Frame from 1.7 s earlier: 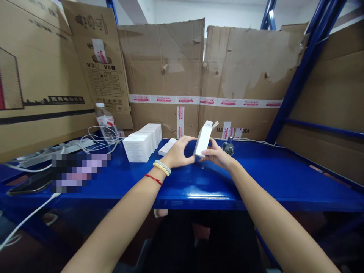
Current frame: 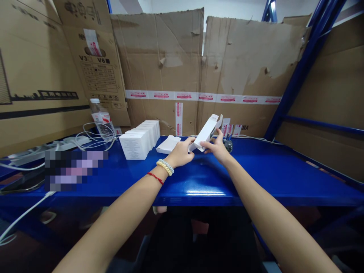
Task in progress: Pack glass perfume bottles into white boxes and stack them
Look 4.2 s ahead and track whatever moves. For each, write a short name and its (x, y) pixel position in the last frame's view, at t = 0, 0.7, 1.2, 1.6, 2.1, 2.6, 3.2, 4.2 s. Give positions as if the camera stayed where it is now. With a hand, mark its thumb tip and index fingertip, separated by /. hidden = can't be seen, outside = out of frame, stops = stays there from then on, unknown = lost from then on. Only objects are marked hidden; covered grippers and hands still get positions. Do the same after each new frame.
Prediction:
white perfume box with printed picture: (206, 133) (237, 115) (244, 143) (242, 141) (245, 143) stops
white folded cardboard insert: (168, 145) (168, 145) (173, 142) (171, 142) (172, 144) (178, 145) (179, 145) (185, 150)
left hand: (191, 152)/(198, 140) (191, 147)/(190, 131) (179, 144)/(172, 140) (178, 150)/(171, 145) (177, 146)/(166, 142) (178, 150)/(171, 141) (165, 144)/(164, 140) (179, 151)/(177, 153)
right hand: (199, 142)/(215, 128) (223, 134)/(244, 115) (242, 146)/(258, 138) (246, 148)/(248, 144) (185, 143)/(181, 137) (184, 158)/(182, 152) (186, 156)/(192, 152) unknown

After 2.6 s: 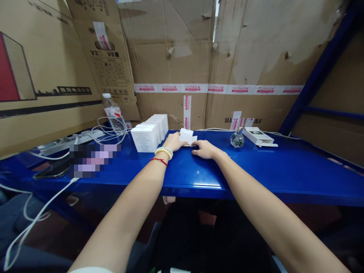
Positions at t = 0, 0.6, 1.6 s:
white folded cardboard insert: (187, 138) (188, 138) (194, 143)
left hand: (187, 143)/(180, 135) (174, 137)/(172, 133) (187, 144)/(185, 146)
right hand: (193, 151)/(191, 145) (195, 149)/(200, 146) unknown

